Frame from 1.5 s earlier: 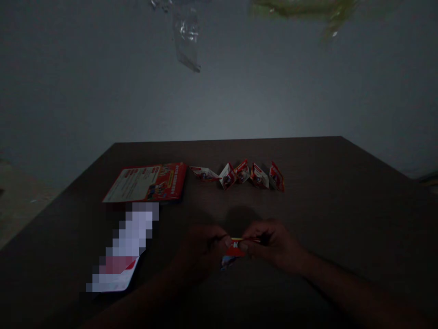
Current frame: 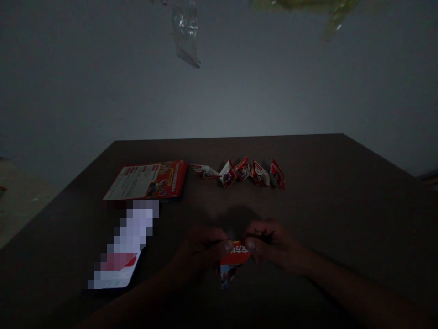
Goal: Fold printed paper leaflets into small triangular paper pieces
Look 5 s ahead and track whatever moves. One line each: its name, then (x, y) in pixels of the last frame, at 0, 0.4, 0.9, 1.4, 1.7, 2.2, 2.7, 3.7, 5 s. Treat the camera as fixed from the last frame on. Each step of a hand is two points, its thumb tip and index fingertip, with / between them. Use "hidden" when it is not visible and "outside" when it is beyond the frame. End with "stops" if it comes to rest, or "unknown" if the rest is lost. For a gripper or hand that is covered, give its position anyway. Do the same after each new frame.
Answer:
folded red printed leaflet: (232, 259) (229, 250) (234, 260) (240, 265) (239, 257) (242, 265) (241, 257) (240, 241) (237, 235)
left hand: (233, 245)/(225, 266) (227, 237)/(225, 256) (233, 244)/(229, 265) (240, 249)/(237, 267) (237, 246)/(235, 263) (240, 249)/(236, 267) (239, 245)/(236, 262) (235, 237)/(233, 252) (233, 239)/(231, 251)
right hand: (246, 245)/(249, 254) (246, 231)/(255, 242) (245, 243)/(257, 261) (246, 245)/(260, 262) (248, 234)/(260, 260) (245, 250)/(260, 271) (244, 253)/(243, 270) (242, 258)/(243, 269) (242, 259)/(250, 266)

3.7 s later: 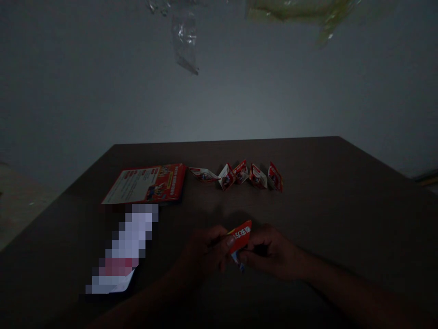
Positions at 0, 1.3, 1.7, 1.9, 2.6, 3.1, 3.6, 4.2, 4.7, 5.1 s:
folded red printed leaflet: (239, 242) (236, 237) (237, 239) (237, 239) (241, 240) (243, 242) (238, 238) (231, 227) (228, 228) (228, 233)
left hand: (234, 238)/(232, 253) (232, 241)/(230, 252) (233, 245)/(231, 257) (233, 244)/(231, 256) (236, 247)/(232, 263) (239, 251)/(231, 268) (237, 247)/(231, 259) (232, 237)/(232, 247) (230, 234)/(230, 247) (219, 226)/(224, 262)
right hand: (240, 259)/(242, 270) (240, 261)/(249, 268) (240, 259)/(238, 263) (240, 260)/(235, 264) (241, 263)/(234, 266) (241, 270)/(232, 273) (241, 265)/(245, 272) (240, 257)/(258, 272) (238, 255)/(246, 253) (237, 255)/(243, 254)

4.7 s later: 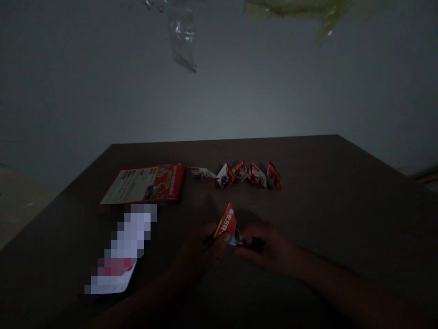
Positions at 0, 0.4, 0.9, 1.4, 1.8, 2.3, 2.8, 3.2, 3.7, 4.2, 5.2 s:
folded red printed leaflet: (228, 227) (228, 231) (227, 234) (231, 233) (234, 226) (234, 231) (235, 234) (236, 238) (236, 238) (235, 245) (239, 245)
left hand: (230, 233)/(229, 246) (219, 224)/(224, 261) (223, 230)/(230, 265) (227, 234)/(231, 263) (228, 236)/(231, 241) (231, 236)/(231, 244) (234, 241)/(230, 256) (235, 241)/(235, 246) (232, 237)/(233, 237) (234, 243)/(229, 253) (235, 240)/(233, 247)
right hand: (238, 253)/(246, 252) (236, 254)/(243, 252) (238, 259)/(241, 261) (248, 240)/(250, 258) (248, 230)/(254, 257) (247, 243)/(245, 269) (242, 237)/(236, 246) (243, 247)/(235, 249) (239, 251)/(236, 255) (242, 241)/(241, 246) (243, 233)/(243, 240)

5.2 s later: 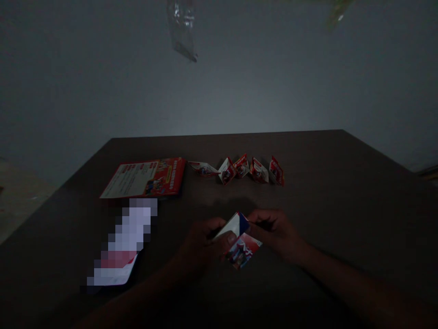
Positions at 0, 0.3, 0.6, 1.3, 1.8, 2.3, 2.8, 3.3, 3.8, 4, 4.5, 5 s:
folded red printed leaflet: (240, 240) (237, 240) (239, 243) (238, 241) (235, 224) (235, 236) (236, 239) (239, 233) (237, 230) (238, 231) (238, 233) (234, 228)
left hand: (236, 235)/(233, 243) (244, 254)/(237, 243) (234, 235)/(236, 243) (235, 237)/(232, 227) (228, 229)/(219, 203) (239, 257)/(239, 221) (242, 263)/(242, 226) (239, 252)/(239, 243) (238, 251)/(241, 239) (241, 258)/(243, 237) (237, 248)/(240, 243) (224, 235)/(226, 240)
right hand: (243, 228)/(244, 235) (238, 239)/(241, 240) (239, 242)/(243, 243) (245, 231)/(247, 234) (239, 234)/(238, 239) (238, 237)/(244, 245) (243, 229)/(241, 221) (245, 227)/(244, 226) (245, 224)/(244, 222) (245, 226)/(243, 223) (245, 227)/(243, 224) (249, 236)/(245, 221)

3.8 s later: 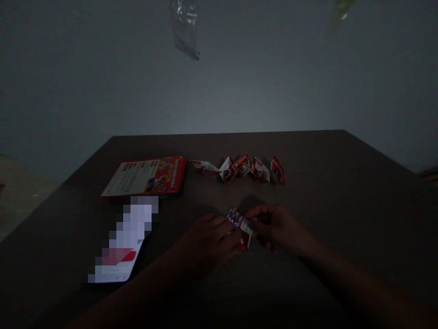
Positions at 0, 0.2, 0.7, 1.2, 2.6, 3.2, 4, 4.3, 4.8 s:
left hand: (239, 249)/(242, 238) (242, 256)/(244, 236) (238, 246)/(241, 242) (225, 233)/(227, 237) (220, 228)/(218, 231) (221, 225)/(219, 227) (221, 224)/(218, 227) (222, 223)/(218, 228) (231, 224)/(222, 225)
right hand: (246, 223)/(244, 221) (246, 224)/(244, 221) (246, 226)/(244, 223) (251, 235)/(246, 220) (250, 228)/(252, 232) (245, 220)/(250, 227) (245, 220)/(252, 226) (239, 222)/(252, 227) (238, 223)/(252, 228)

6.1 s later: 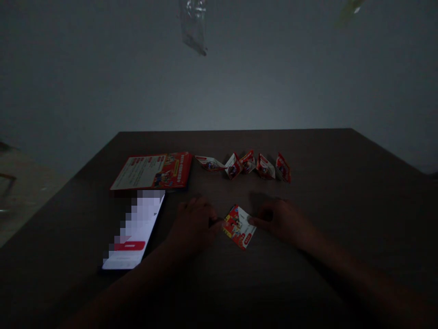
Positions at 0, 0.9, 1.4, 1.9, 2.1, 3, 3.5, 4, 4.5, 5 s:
folded red printed leaflet: (239, 227) (240, 226) (236, 222) (241, 227) (243, 233) (241, 244) (242, 249) (239, 238) (253, 234) (238, 229)
left hand: (221, 224)/(214, 225) (218, 225)/(224, 220) (239, 241)/(234, 214) (232, 229)/(245, 223) (238, 236)/(243, 233) (244, 239)/(240, 245) (241, 233)/(241, 245) (231, 218)/(230, 234) (225, 239)/(246, 221) (227, 234)/(238, 227)
right hand: (251, 219)/(260, 224) (262, 225)/(258, 224) (253, 232)/(254, 233) (254, 233)/(249, 228) (258, 237)/(249, 235) (250, 237)/(247, 242) (249, 241)/(246, 249) (251, 222)/(255, 232) (256, 212)/(266, 226) (250, 235)/(248, 220)

